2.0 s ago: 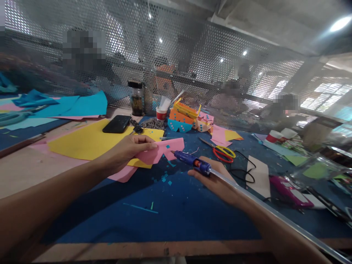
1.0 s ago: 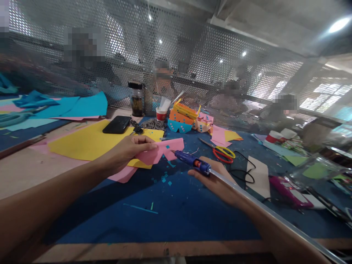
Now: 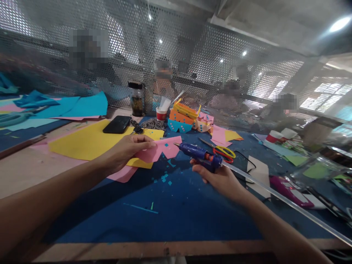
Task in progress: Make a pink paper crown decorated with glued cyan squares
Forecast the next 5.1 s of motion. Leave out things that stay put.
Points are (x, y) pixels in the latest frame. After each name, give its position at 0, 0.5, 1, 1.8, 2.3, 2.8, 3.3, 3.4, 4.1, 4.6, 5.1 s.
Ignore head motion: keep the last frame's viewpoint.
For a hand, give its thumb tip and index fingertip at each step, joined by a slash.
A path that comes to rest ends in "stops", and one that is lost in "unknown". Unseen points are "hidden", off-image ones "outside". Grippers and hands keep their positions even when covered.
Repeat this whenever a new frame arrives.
blue hot glue gun: (200, 155) (190, 170) (182, 178) (178, 181) (188, 169) (196, 160) stops
right hand: (193, 166)/(191, 164) (189, 184)/(190, 184) (181, 193)/(187, 187) (179, 195)/(184, 189) (188, 184)/(190, 177) (193, 171)/(195, 169) (192, 172)/(194, 169) (192, 173)/(194, 170) (191, 172)/(194, 169) (193, 170)/(195, 168) (193, 171)/(199, 171)

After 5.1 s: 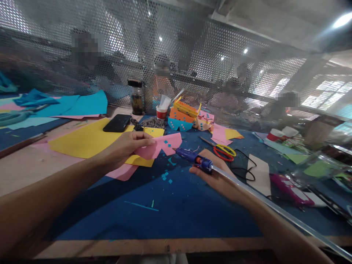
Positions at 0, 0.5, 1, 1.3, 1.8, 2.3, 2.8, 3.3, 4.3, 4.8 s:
blue hot glue gun: (194, 159) (194, 159) (194, 159) (194, 159) (194, 159) (194, 159) (194, 159) (193, 160) (200, 154) (202, 157)

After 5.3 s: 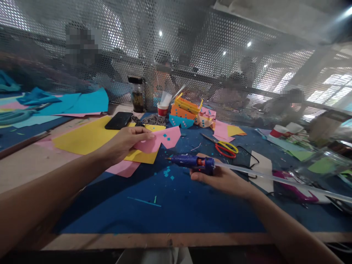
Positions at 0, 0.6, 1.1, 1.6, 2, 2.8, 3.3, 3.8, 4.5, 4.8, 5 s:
blue hot glue gun: (197, 160) (190, 166) (194, 168) (195, 173) (194, 174) (200, 155) (198, 156) stops

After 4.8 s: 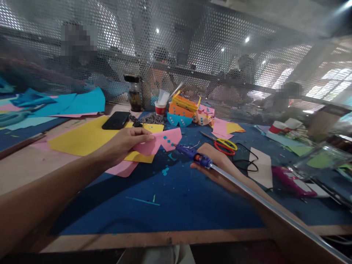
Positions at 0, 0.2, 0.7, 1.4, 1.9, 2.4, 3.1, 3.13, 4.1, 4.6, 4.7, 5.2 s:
pink paper crown cutout: (160, 140) (160, 140) (160, 140) (160, 140) (159, 137) (158, 134) (162, 139) (162, 139) (164, 146) stops
blue hot glue gun: (194, 155) (194, 155) (194, 155) (195, 156) (200, 150) (196, 151) (192, 158) (192, 158) hidden hidden hidden hidden
left hand: (157, 137)/(153, 139) (157, 137)/(153, 139) (157, 137)/(153, 139) (156, 138)/(153, 139) (154, 134)/(151, 136) (152, 131)/(151, 134) (158, 136)/(154, 138) (158, 136)/(154, 138) (157, 143)/(154, 144) stops
right hand: (193, 167)/(195, 161) (193, 167)/(195, 161) (193, 168)/(194, 161) (192, 169)/(194, 162) (196, 160)/(200, 154) (200, 160)/(201, 152) (196, 153)/(193, 143) (194, 151)/(191, 142) (179, 154)/(178, 151) (178, 154)/(177, 152) stops

